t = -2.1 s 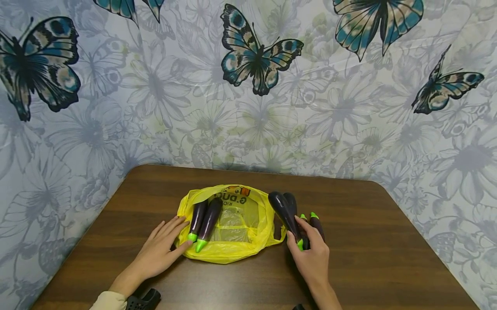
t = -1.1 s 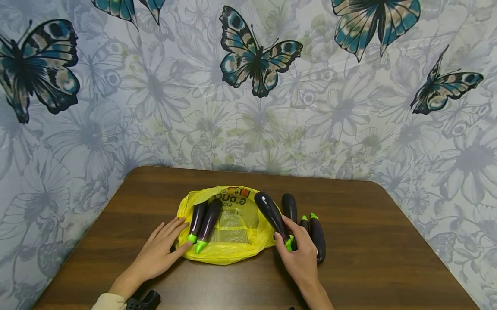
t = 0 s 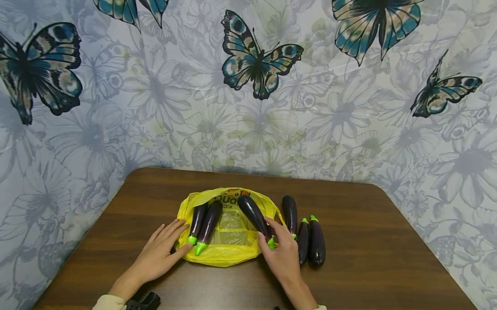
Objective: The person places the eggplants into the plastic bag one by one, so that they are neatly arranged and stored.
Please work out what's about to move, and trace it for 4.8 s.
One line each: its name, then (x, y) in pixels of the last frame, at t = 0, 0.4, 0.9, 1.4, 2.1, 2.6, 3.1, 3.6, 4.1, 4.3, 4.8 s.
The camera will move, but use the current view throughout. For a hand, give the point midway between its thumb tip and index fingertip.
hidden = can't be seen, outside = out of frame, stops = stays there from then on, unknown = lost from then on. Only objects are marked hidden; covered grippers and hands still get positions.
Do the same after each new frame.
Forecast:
purple eggplant with green stem: (255, 218) (251, 218) (246, 219) (243, 218) (238, 217) (237, 219) (234, 219) (230, 224) (226, 224) (224, 223) (222, 221)
right hand: (261, 229) (257, 228) (252, 229) (247, 227) (244, 226) (242, 227) (238, 230) (235, 233) (229, 233) (227, 233) (224, 236)

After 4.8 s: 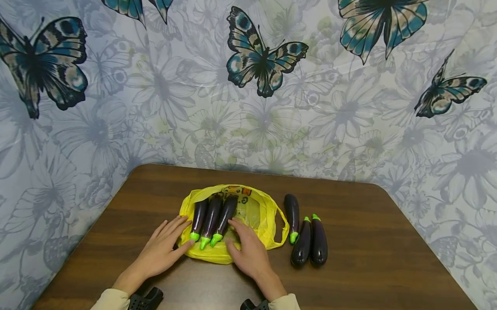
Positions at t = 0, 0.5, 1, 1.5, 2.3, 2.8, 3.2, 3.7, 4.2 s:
right hand: (227, 232) (226, 233) (230, 232) (234, 232) (243, 235) (245, 236) (247, 237) (250, 238) (260, 239)

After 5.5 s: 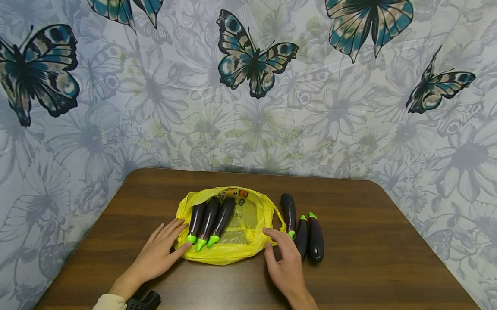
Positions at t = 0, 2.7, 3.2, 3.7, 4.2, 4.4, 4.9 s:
right hand: (265, 239) (286, 232) (291, 230) (296, 229) (300, 229) (301, 228) (307, 228)

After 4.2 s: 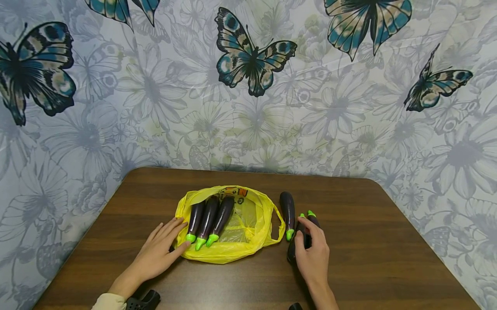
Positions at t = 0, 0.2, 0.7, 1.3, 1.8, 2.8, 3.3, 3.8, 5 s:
right hand: (300, 227) (301, 227) (306, 226) (312, 226) (314, 227) (314, 230) (317, 231) (317, 230) (307, 225)

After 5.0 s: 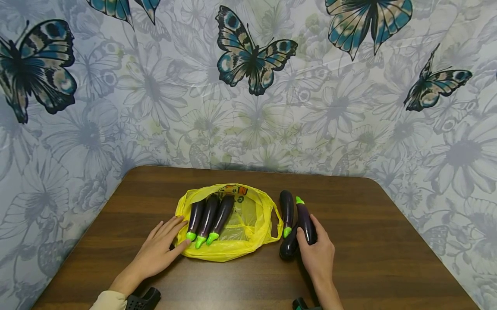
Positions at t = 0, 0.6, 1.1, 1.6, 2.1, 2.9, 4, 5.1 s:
purple eggplant with green stem: (306, 221) (299, 220) (292, 219) (284, 217) (272, 217) (256, 217) (244, 218) (236, 221)
right hand: (307, 224) (300, 222) (293, 221) (285, 220) (271, 219) (253, 218) (241, 218) (234, 222)

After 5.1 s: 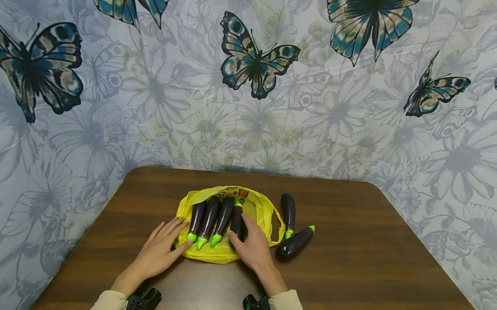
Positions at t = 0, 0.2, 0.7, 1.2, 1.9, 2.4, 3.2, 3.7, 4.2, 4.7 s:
right hand: (235, 224) (235, 223) (240, 220) (249, 221) (270, 226) (283, 229) (292, 236) stops

